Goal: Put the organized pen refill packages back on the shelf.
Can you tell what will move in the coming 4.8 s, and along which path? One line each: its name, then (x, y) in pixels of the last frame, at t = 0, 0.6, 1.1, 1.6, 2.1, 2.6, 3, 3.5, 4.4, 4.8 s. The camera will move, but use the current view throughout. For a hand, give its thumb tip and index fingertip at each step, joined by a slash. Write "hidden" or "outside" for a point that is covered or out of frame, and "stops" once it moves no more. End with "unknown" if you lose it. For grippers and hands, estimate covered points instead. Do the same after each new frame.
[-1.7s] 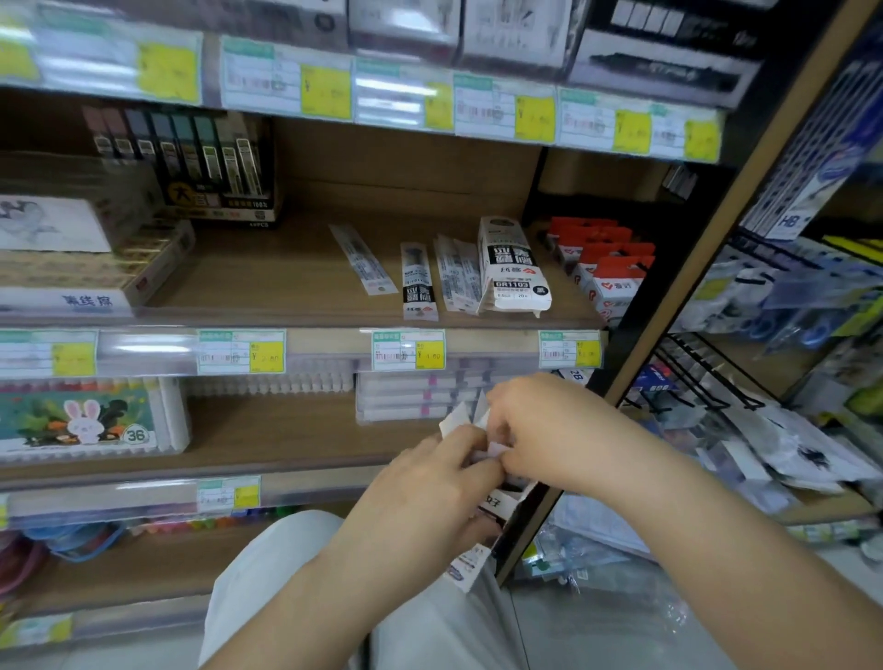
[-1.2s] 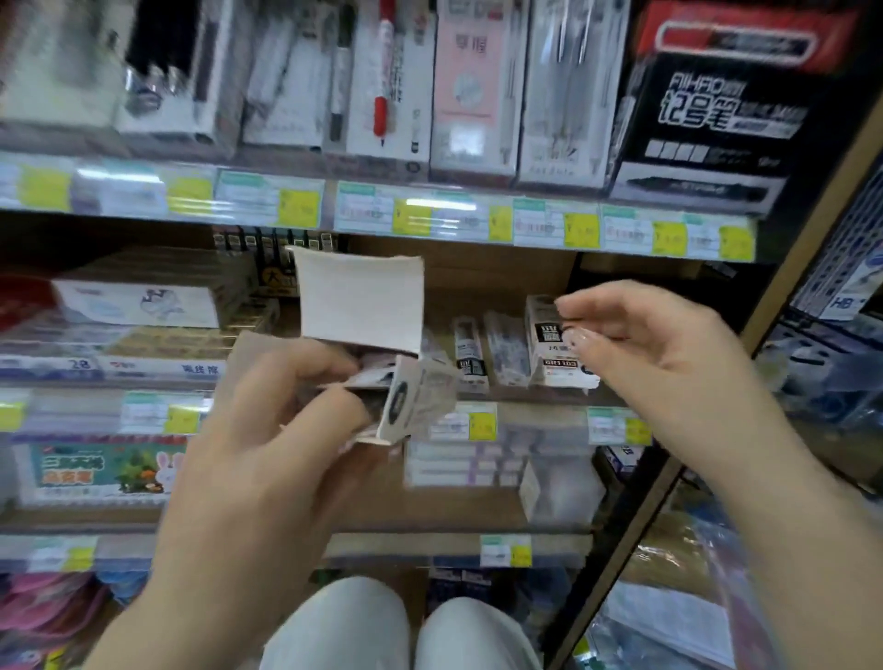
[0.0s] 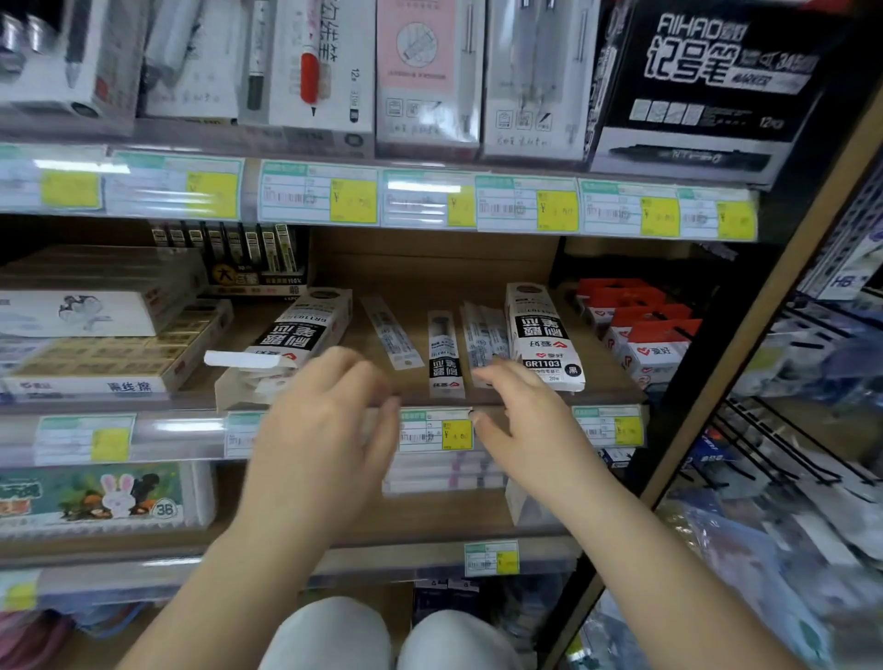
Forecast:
bunch of pen refill packets: (453, 347) (485, 339) (488, 324) (459, 337) (451, 345) (487, 304) (529, 473) (509, 491) (502, 561) (514, 434)
left hand: (385, 390)/(378, 395) (513, 341)/(443, 340) (495, 350)/(464, 334) (461, 345)/(452, 326) (423, 354)/(414, 358) (455, 311)/(456, 304) (510, 396)/(506, 411) (474, 447)/(458, 384) (507, 607)/(529, 587) (243, 398)/(212, 374)
right hand: (469, 404)/(463, 358) (513, 401)/(515, 359) (512, 402)/(510, 362) (510, 403)/(511, 362) (508, 408)/(511, 372) (560, 396)/(531, 366) (586, 413)/(518, 435) (471, 507)/(465, 480) (459, 584)/(446, 549) (462, 425)/(460, 416)

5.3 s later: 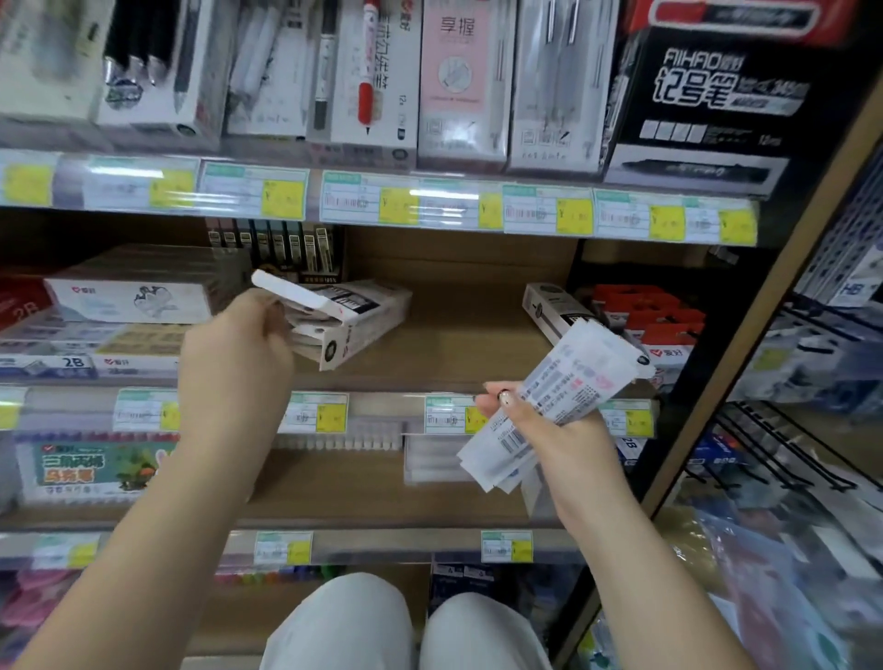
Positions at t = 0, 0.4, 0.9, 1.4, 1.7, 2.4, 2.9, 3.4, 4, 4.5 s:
white and black pen refill box: (345, 318) (441, 469) (497, 592) (510, 598) (510, 592) (520, 589) (509, 576) (521, 571) (525, 614) (547, 586)
bunch of pen refill packets: (552, 403) (587, 387) (577, 456) (588, 465) (589, 463) (587, 460) (582, 463) (593, 461) (717, 420) (606, 427)
left hand: (258, 314)/(272, 312) (408, 343)/(403, 379) (447, 524)/(446, 534) (467, 578)/(502, 540) (529, 603)/(504, 550) (492, 596)/(490, 562) (554, 601)/(509, 547) (559, 579)/(549, 536) (561, 550)/(551, 503) (545, 615)/(542, 583)
right hand: (501, 394)/(494, 383) (524, 382)/(518, 387) (514, 473)/(516, 461) (529, 464)/(528, 461) (529, 463)/(530, 459) (533, 460)/(539, 473) (529, 464)/(541, 480) (540, 461)/(543, 468) (682, 353)/(664, 369) (585, 370)/(565, 376)

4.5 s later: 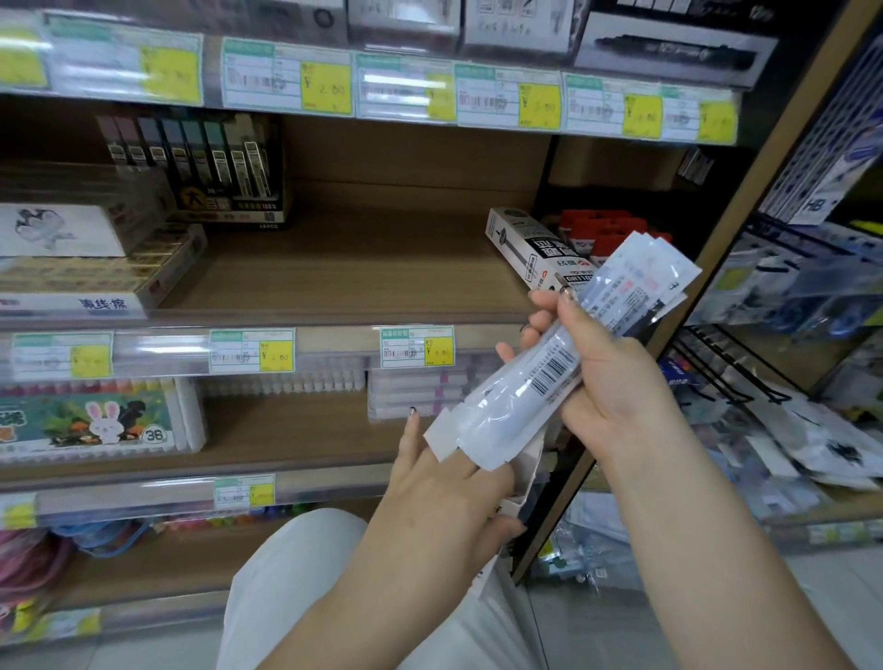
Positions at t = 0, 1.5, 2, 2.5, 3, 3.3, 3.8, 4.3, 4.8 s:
white and black pen refill box: (508, 508) (524, 498) (503, 501) (492, 523) (490, 535) (497, 516) (496, 513) (473, 519) (472, 516)
bunch of pen refill packets: (568, 348) (564, 338) (521, 392) (506, 413) (479, 423) (487, 424) (476, 425) (465, 426) hidden
left hand: (505, 535)/(503, 506) (518, 512)/(506, 491) (511, 498)/(495, 472) (505, 486)/(497, 444) (488, 500)/(481, 467) (486, 521)/(478, 486) (479, 518)/(479, 488) (465, 504)/(455, 472) (485, 465)/(493, 422)
right hand: (548, 290)/(527, 296) (497, 344)/(496, 345) (490, 405)/(496, 368) (489, 429)/(513, 424) (493, 416)/(513, 415) (482, 397)/(473, 384) (485, 422)/(473, 426) (471, 419)/(477, 422) (475, 415)/(470, 426)

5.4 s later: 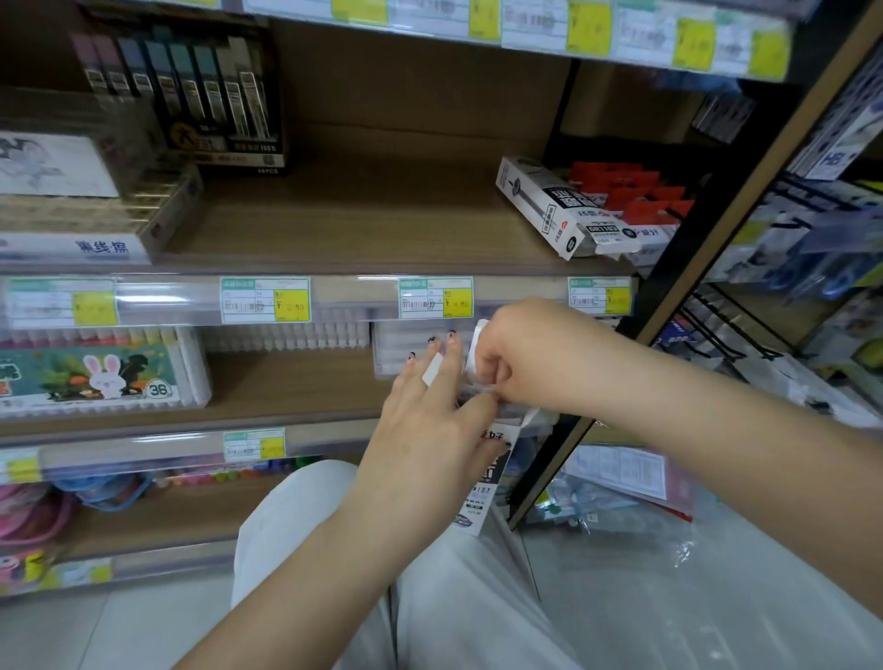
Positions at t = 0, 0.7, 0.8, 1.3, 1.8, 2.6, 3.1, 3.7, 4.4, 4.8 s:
white and black pen refill box: (488, 467) (477, 440) (481, 439) (486, 437) (491, 436) (490, 434) (493, 432) (488, 422) (320, 216) (317, 219)
white and black pen refill box: (564, 210) (564, 210) (564, 210) (564, 210) (564, 210) (564, 210) (564, 210) (564, 210) (547, 196) (556, 190)
left hand: (479, 453)/(473, 423) (477, 412)/(465, 387) (484, 409)/(474, 367) (458, 392)/(469, 339) (470, 387)/(489, 367) (462, 374)/(485, 350) (469, 373)/(493, 354) (488, 408)/(494, 332) (307, 312)/(311, 246) (465, 293)/(461, 190)
right hand: (497, 376)/(481, 390) (492, 374)/(498, 339) (493, 375)/(494, 344) (504, 370)/(496, 335) (496, 379)/(487, 338) (495, 371)/(482, 357) (514, 369)/(500, 345) (491, 381)/(485, 333) (550, 236)/(586, 202) (585, 238)/(597, 168)

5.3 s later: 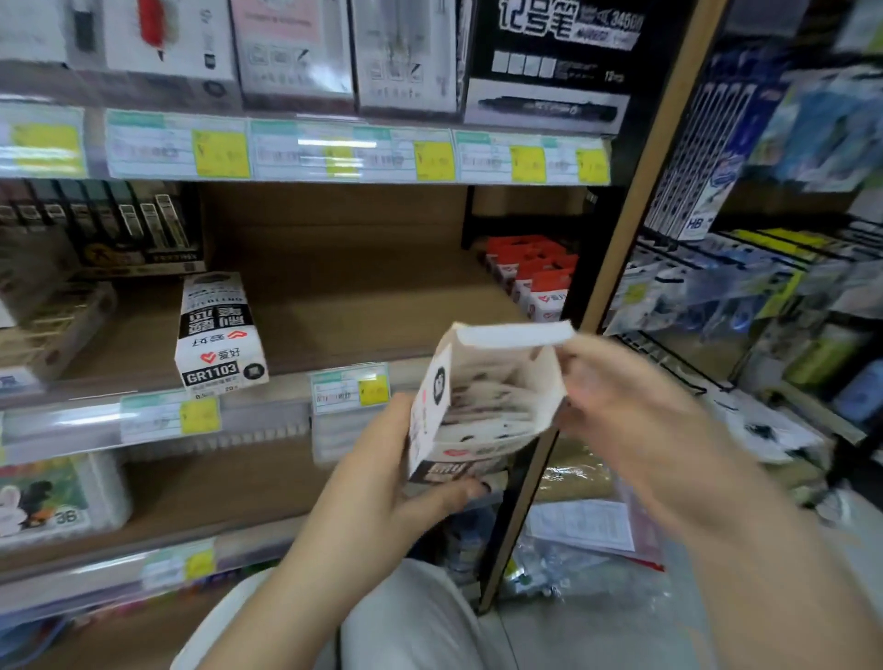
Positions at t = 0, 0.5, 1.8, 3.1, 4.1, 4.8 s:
white and black pen refill box: (218, 332) (218, 332) (218, 332) (218, 332) (218, 332) (209, 311)
white and black pen refill box: (476, 414) (412, 539) (404, 534) (402, 522) (384, 282) (313, 305)
left hand: (486, 481)/(468, 403) (395, 456)/(424, 450) (380, 469)/(393, 465) (393, 462)/(393, 455) (308, 315)/(343, 239) (255, 366)/(218, 325)
right hand: (518, 360)/(498, 390) (403, 462)/(384, 441) (410, 469)/(396, 461) (405, 476)/(400, 451) (384, 284)/(369, 207) (317, 333)/(296, 313)

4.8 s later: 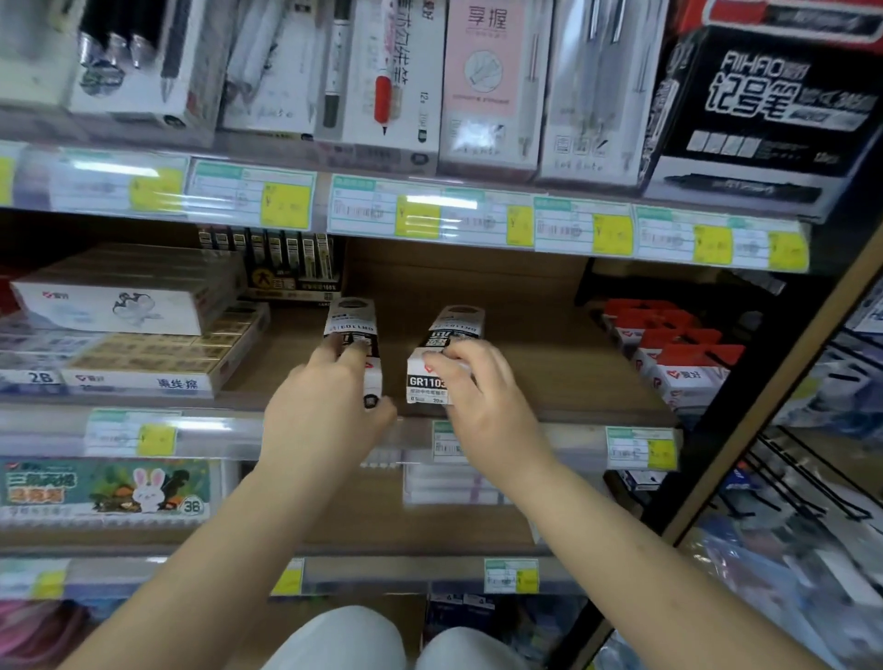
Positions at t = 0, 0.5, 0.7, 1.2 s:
white and black pen refill box: (353, 345) (312, 332) (303, 331) (310, 329)
white and black pen refill box: (446, 352) (370, 339) (355, 337) (356, 336)
left hand: (384, 404)/(357, 358) (312, 377)/(295, 338) (299, 377)/(287, 344) (326, 378)/(308, 322)
right hand: (449, 382)/(430, 358) (373, 389)/(351, 350) (359, 393)/(344, 334) (359, 391)/(344, 329)

